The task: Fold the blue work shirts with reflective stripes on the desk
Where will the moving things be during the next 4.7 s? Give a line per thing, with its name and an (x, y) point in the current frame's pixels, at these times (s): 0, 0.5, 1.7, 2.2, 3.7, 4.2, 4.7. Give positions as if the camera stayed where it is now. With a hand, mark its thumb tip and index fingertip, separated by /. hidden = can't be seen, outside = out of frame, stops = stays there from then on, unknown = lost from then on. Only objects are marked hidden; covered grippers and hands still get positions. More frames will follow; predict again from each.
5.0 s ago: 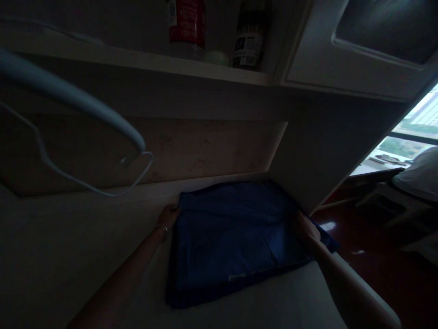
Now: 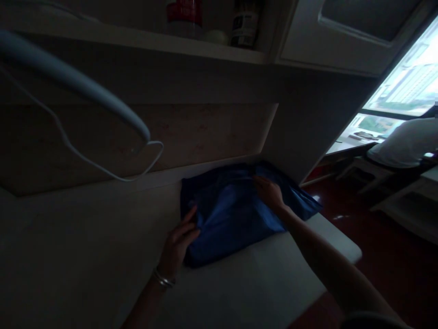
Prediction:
lighter blue work shirt with thin reflective stripes: (236, 208) (252, 257) (267, 266) (259, 251) (94, 276) (92, 272) (91, 269)
right hand: (256, 183)/(252, 178) (330, 300)/outside (342, 284)/(346, 296) (288, 198)/(292, 191) (143, 198)/(142, 199) unknown

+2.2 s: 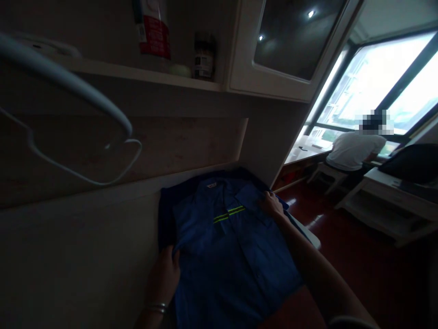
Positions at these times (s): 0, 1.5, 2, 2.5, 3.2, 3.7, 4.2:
lighter blue work shirt with thin reflective stripes: (233, 251) (46, 306) (44, 304) (43, 302) (13, 324) (32, 312) (32, 312)
left hand: (175, 250)/(176, 248) (34, 245)/(31, 254) unknown
right hand: (260, 200)/(263, 194) (115, 210)/(114, 212) unknown

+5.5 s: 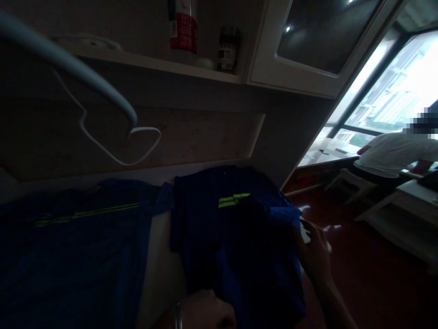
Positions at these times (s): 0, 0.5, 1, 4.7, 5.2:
dark blue work shirt with reflective stripes: (240, 242) (243, 247) (242, 241) (27, 302) (27, 319)
left hand: outside outside/(213, 293) (206, 249)/(202, 242) (35, 266)/(10, 286) outside
right hand: (293, 228)/(298, 220) (305, 234)/(299, 238) (332, 252)/(328, 250) (163, 208)/(157, 208) outside

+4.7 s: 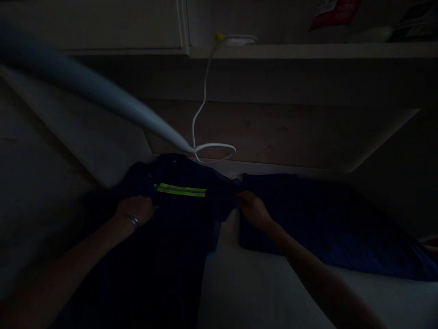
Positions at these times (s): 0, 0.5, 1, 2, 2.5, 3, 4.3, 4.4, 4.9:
dark blue work shirt with reflective stripes: (161, 233) (159, 242) (159, 246) (163, 246) (162, 246) (162, 248) (178, 211) stops
dark blue work shirt with wide reflective stripes and logo: (322, 224) (322, 224) (322, 224) (322, 224) (322, 224) (322, 224) (322, 224) (322, 224) (329, 218)
left hand: (161, 211)/(151, 217) (109, 271)/(112, 257) (95, 285)/(89, 283) (91, 255)/(82, 234) outside outside (215, 251)/(217, 244) (234, 238)/(233, 227) (249, 202)/(247, 204)
right hand: (240, 203)/(233, 200) (192, 302)/(171, 283) outside outside outside outside (296, 229)/(287, 227) (312, 213)/(305, 212) (305, 203)/(305, 206)

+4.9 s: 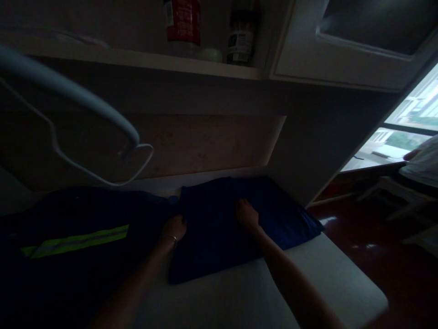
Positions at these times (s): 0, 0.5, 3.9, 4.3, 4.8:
dark blue work shirt with wide reflective stripes and logo: (236, 224) (234, 225) (264, 284) (262, 279) (253, 285)
left hand: (185, 221)/(185, 223) (191, 216)/(185, 209) outside/(236, 310) (183, 262)/(187, 254) unknown
right hand: (236, 204)/(238, 206) (244, 219)/(243, 221) (277, 237)/(275, 222) (288, 226)/(283, 217) unknown

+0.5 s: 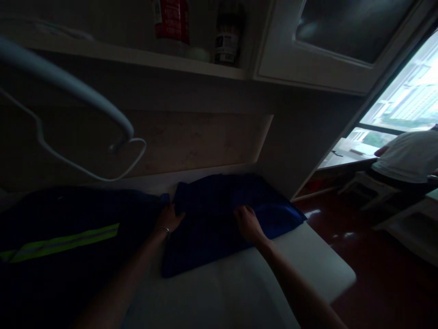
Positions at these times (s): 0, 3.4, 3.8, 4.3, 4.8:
dark blue work shirt with wide reflective stripes and logo: (226, 219) (254, 272) (252, 268) (244, 274) (235, 280)
left hand: (184, 212)/(177, 206) (219, 327)/(226, 294) (176, 254)/(180, 248) unknown
right hand: (235, 212)/(233, 214) (264, 227)/(263, 214) (275, 217)/(270, 209) unknown

